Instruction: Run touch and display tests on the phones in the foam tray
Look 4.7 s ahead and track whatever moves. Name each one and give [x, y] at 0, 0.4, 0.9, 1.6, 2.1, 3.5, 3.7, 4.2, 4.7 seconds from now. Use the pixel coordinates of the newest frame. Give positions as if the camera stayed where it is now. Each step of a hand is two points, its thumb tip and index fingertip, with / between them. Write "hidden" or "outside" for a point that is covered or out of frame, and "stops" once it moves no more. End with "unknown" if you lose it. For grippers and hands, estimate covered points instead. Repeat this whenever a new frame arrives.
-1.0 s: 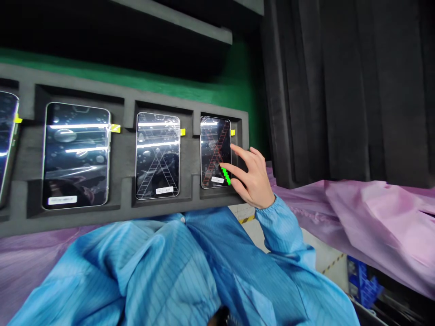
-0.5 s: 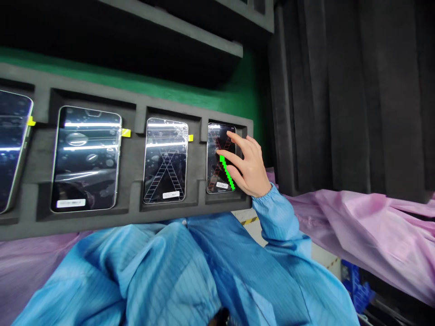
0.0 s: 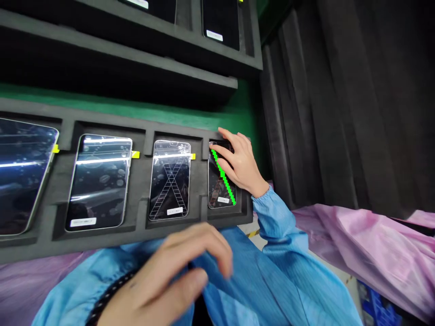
left hand: [200, 252]/[214, 261] [174, 205]/[182, 202] [165, 204]/[173, 206] [148, 206]/[158, 203] [133, 196]/[138, 170] [98, 202]/[116, 183] stops
right hand: [216, 159]/[210, 149] [229, 157]/[219, 146] [243, 159]/[234, 150] [240, 165]/[233, 152] [207, 166]/[200, 152] [167, 214]/[159, 198] [161, 229]/[154, 212] [164, 160]/[159, 148] [164, 168]/[162, 155]

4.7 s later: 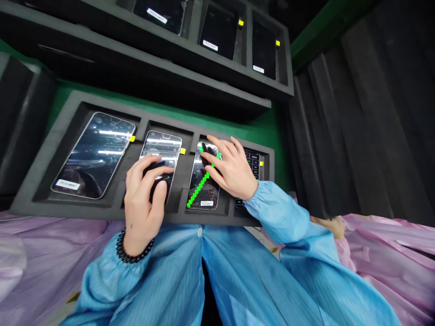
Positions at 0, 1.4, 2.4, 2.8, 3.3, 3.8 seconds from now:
left hand: [163, 182]/[174, 171] [187, 184]/[193, 169] [192, 197]/[213, 175] [184, 226]/[199, 201] [190, 230]/[202, 202] [190, 231]/[202, 203]
right hand: [205, 166]/[202, 155] [265, 190]/[254, 176] [271, 200]/[263, 187] [255, 215]/[245, 203] [249, 219]/[242, 203] [250, 218]/[242, 203]

